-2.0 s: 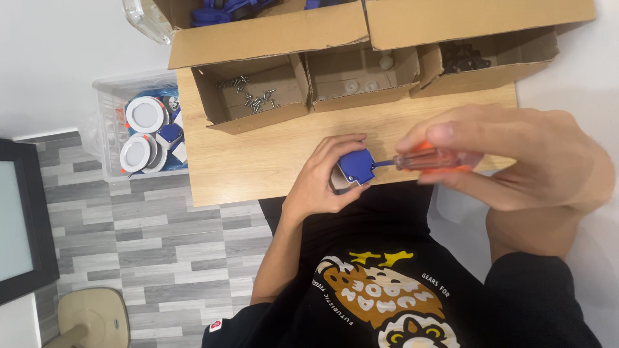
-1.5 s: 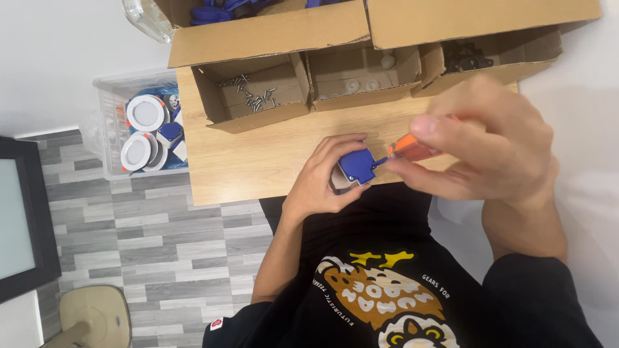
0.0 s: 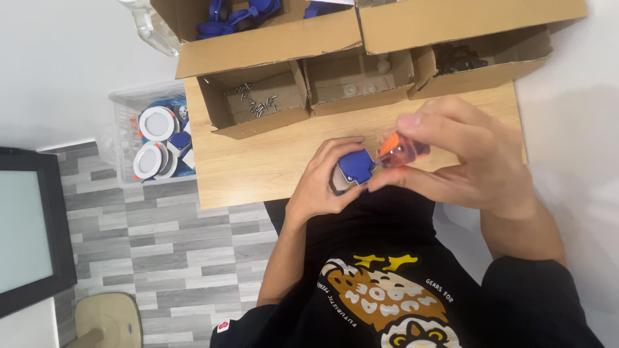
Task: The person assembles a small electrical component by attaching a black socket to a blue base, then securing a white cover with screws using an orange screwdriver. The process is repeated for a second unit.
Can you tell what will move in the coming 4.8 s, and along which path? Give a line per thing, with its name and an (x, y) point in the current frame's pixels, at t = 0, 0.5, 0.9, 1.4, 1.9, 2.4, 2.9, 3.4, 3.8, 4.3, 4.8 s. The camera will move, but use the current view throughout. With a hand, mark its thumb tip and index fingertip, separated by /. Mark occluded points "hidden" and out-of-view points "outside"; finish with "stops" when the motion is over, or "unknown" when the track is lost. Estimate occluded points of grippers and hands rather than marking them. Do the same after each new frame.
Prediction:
orange-handled screwdriver: (387, 157) (481, 150) (408, 182) (410, 194) (412, 205) (413, 220) (406, 214) (416, 208) (411, 173) (401, 171) (403, 168)
assembled blue and white socket unit: (354, 169) (351, 172) (360, 186) (362, 182) (354, 206) (362, 214) (363, 222) (356, 200) (363, 167) (348, 163) (356, 165)
left hand: (366, 185)/(363, 149) (366, 194)/(355, 153) (363, 218)/(342, 171) (357, 219)/(341, 152) (359, 234)/(348, 192) (356, 249)/(341, 186) (361, 255)/(352, 219) (358, 223)/(348, 175) (360, 198)/(350, 135) (349, 178)/(347, 138) (354, 198)/(345, 136)
right hand: (379, 186)/(403, 128) (492, 116)/(481, 89) (398, 161)/(379, 143) (370, 206)/(383, 150) (405, 220)/(379, 159) (373, 230)/(377, 179) (382, 223)/(370, 173) (372, 232)/(374, 164) (378, 190)/(374, 142) (370, 193)/(364, 136) (372, 183)/(368, 139)

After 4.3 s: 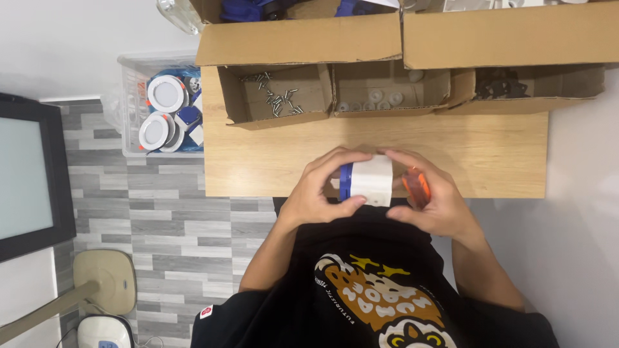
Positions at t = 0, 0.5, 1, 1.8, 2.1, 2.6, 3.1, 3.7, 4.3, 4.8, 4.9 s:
orange-handled screwdriver: (420, 197) (422, 191) (427, 192) (421, 193) (414, 186) (406, 198) (421, 166) (405, 142) (395, 146) (381, 141) (379, 142)
assembled blue and white socket unit: (367, 181) (375, 184) (363, 184) (363, 183) (368, 182) (353, 186) (312, 192) (150, 149) (186, 105) hidden hidden
left hand: (366, 199)/(369, 155) (368, 220)/(370, 156) (365, 207)/(362, 157) (359, 193)/(363, 155) (365, 204)/(368, 167) (359, 196)/(360, 155) (311, 208)/(315, 160) (140, 159)/(136, 134) (172, 105)/(175, 103) (111, 43)/(110, 35) (107, 25)/(99, 12)
right hand: (384, 214)/(387, 153) (387, 202)/(389, 155) (381, 214)/(388, 154) (374, 208)/(381, 160) (379, 195)/(382, 151) (362, 196)/(364, 168) (392, 153)/(392, 142) (360, 135)/(379, 128) (355, 139)/(370, 137) (363, 145)/(356, 135) (360, 146)/(357, 136)

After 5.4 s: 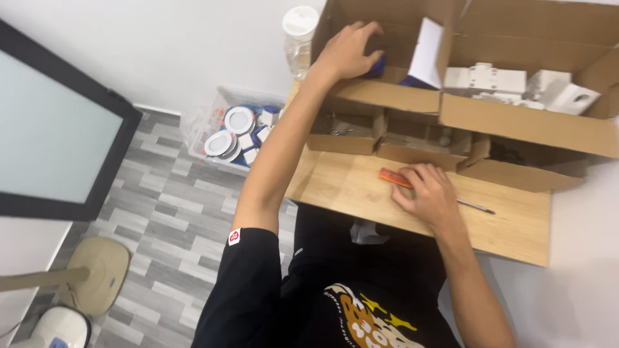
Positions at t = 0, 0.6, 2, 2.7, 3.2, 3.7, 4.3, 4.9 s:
blue socket with black core: (374, 65) (374, 67) (379, 199) (379, 206) (384, 197) (385, 196) (384, 200) (391, 200)
black gasket: hidden hidden hidden (518, 203) (408, 196) (387, 183) (394, 184) (394, 185)
left hand: (380, 55)/(380, 35) (375, 70)/(383, 49) (393, 202)/(378, 183) (394, 216)/(372, 184) (391, 200)/(383, 173) (377, 189)/(379, 191) (384, 201)/(383, 171) (387, 199)/(385, 185)
right hand: (396, 182)/(402, 173) (402, 178)/(404, 172) (524, 168)/(531, 160) (539, 204)/(539, 204) (419, 197)/(422, 194) (394, 194)/(394, 187) (400, 193)/(401, 190) (399, 195)/(401, 193)

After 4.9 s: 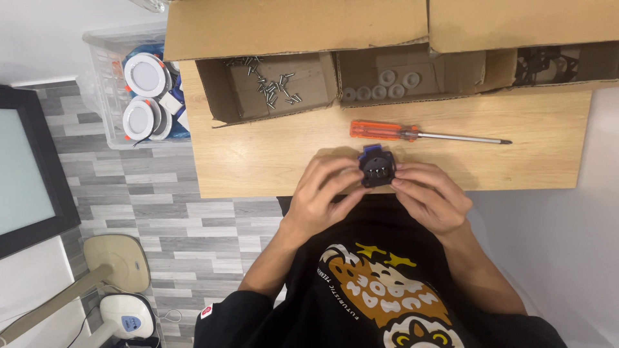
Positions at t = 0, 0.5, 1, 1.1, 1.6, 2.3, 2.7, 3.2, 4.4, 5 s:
blue socket with black core: (376, 166) (375, 166) (376, 166) (376, 165) (376, 166) (374, 164) (374, 168) (374, 170) (381, 180) (384, 191)
black gasket: (378, 165) (375, 163) (376, 164) (376, 163) (376, 164) (374, 164) (374, 168) (374, 171) (382, 180) (383, 192)
left hand: (372, 187)/(366, 172) (366, 180)/(369, 185) (366, 179)/(372, 183) (365, 178)/(371, 183) (365, 179)/(367, 181) (368, 190)/(365, 180) (376, 186)/(368, 147) (373, 184)/(365, 153) (387, 201)/(372, 168) (370, 186)/(371, 172)
right hand: (388, 176)/(390, 178) (387, 176)/(387, 177) (386, 173)/(384, 177) (385, 174)/(383, 176) (382, 175)/(382, 177) (384, 181)/(383, 182) (400, 157)/(394, 151) (389, 160)/(388, 157) (396, 171)/(403, 168) (398, 180)/(407, 178)

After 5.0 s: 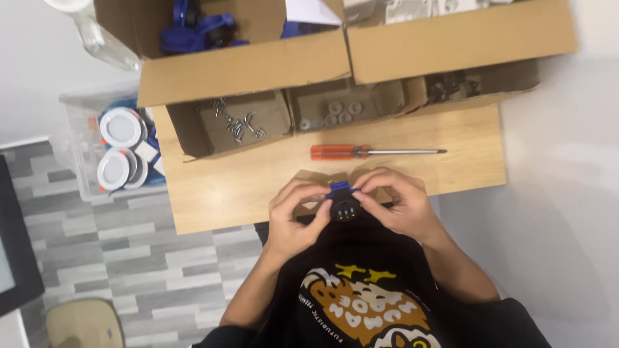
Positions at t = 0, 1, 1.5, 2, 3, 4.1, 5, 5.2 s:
blue socket with black core: (343, 203) (319, 189) (324, 188) (320, 185) (287, 183) (323, 205) (334, 199) (334, 198)
black gasket: (343, 204) (319, 191) (324, 189) (320, 186) (287, 184) hidden hidden hidden
left hand: (331, 200)/(330, 187) (334, 207)/(316, 165) (340, 205)/(321, 161) (330, 207)/(314, 159) (270, 184)/(270, 156) (336, 222)/(316, 183) (343, 219)/(336, 190) (343, 217)/(336, 191)

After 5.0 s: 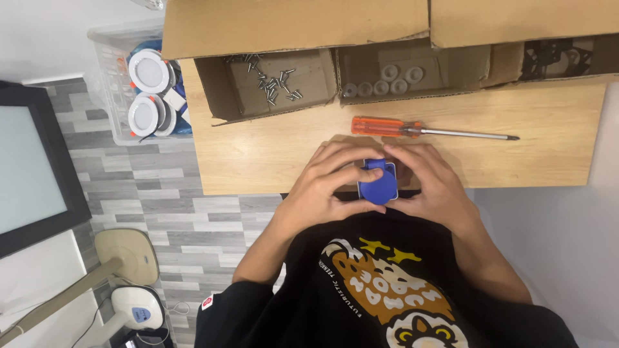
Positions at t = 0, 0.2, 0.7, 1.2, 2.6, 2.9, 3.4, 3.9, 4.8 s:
blue socket with black core: (378, 183) (378, 182) (374, 181) (365, 186) (368, 184) (368, 181) (384, 181) (403, 184) (415, 214)
white socket housing: (380, 181) (380, 180) (370, 177) (357, 181) (364, 179) (365, 178) (383, 177) (409, 163) (421, 186)
small white rubber grommet: hidden hidden hidden hidden (435, 161) (413, 170) (414, 173) (428, 171) hidden
left hand: (387, 208)/(384, 176) (386, 206)/(384, 177) (385, 209)/(376, 178) (372, 210)/(373, 180) (376, 206)/(365, 179) (371, 198)/(371, 176) (387, 193)/(389, 174) (400, 194)/(405, 183) (406, 214)/(422, 222)
right hand: (372, 198)/(387, 146) (373, 201)/(385, 145) (384, 133)/(386, 87) (399, 48)/(433, 59) (434, 172)/(441, 152) (411, 176)/(414, 161) (418, 177)/(417, 169) (424, 178)/(427, 166) (438, 206)/(430, 181)

